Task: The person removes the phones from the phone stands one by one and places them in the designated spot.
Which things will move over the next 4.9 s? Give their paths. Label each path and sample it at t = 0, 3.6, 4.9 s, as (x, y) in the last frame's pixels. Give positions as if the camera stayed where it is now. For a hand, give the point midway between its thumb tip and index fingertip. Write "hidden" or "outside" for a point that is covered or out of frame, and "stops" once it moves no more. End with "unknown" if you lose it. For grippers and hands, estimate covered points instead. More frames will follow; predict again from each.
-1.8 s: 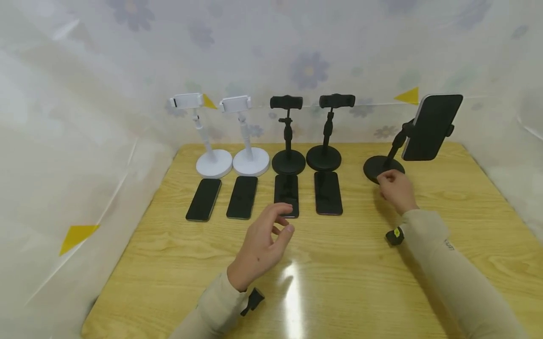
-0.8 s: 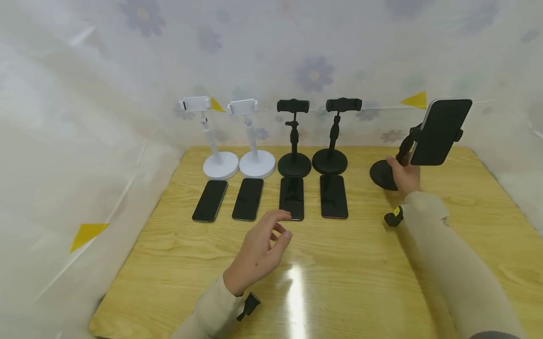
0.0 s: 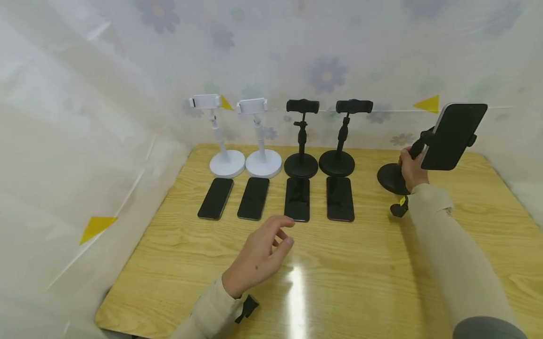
black smartphone with silver edge: (453, 137) hidden (334, 228)
left hand: (298, 231) (303, 227) (317, 232)

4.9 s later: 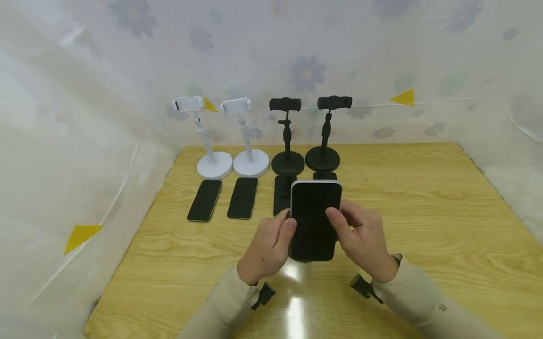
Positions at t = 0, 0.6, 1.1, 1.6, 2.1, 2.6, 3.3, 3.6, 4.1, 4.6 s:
left hand: (301, 226) (295, 222) (293, 208) (293, 208) (292, 208) (292, 206) (291, 204) (292, 207) (297, 215) (297, 217)
right hand: (328, 215) (323, 213) (315, 202) (305, 208) (305, 209) (303, 207) (308, 204) stops

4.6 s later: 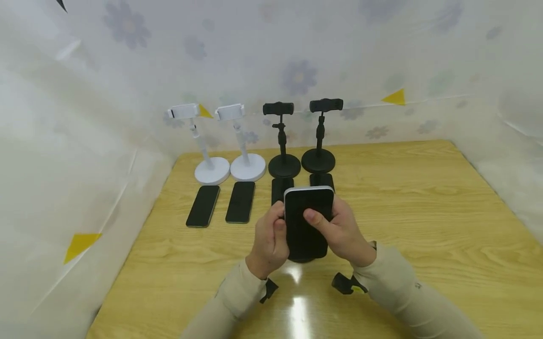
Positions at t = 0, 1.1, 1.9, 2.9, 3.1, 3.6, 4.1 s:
black smartphone with silver edge: (308, 222) (307, 223) (306, 223) (303, 225) (302, 223) (303, 223) (299, 229)
left hand: (291, 217) (289, 217) (288, 217) (282, 211) (283, 230) (305, 239) (299, 243)

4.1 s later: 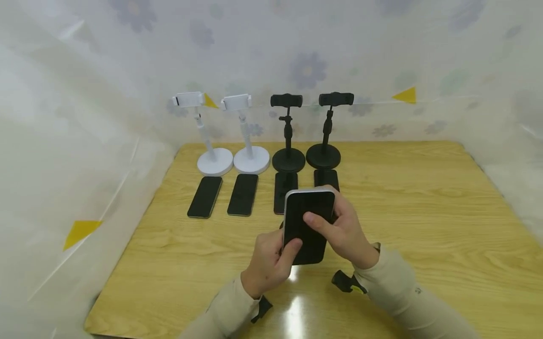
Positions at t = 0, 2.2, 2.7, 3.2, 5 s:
black phone stand with round base: hidden hidden hidden (332, 200) (378, 144)
black smartphone with silver edge: (307, 226) (301, 220) (292, 222) (287, 222) (267, 221)
left hand: (306, 240) (298, 240) (289, 240) (284, 241) (268, 233)

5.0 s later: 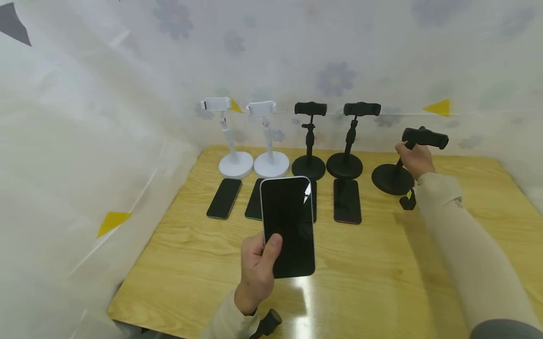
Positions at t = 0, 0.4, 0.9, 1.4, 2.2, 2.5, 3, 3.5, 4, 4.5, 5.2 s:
black smartphone with silver edge: (288, 227) (299, 230) (302, 231) (296, 231) (297, 224) (300, 225) (310, 228) (315, 230) (315, 230) (344, 215) (379, 203)
left hand: (288, 239) (297, 242) (299, 241) (293, 240) (294, 236) (298, 236) (309, 240) (313, 243) (316, 242) (308, 236) (305, 237)
right hand: (404, 148) (408, 152) (413, 138) (412, 140) (377, 174) (351, 203) (325, 250) (319, 244) (320, 242) (348, 229) (384, 213)

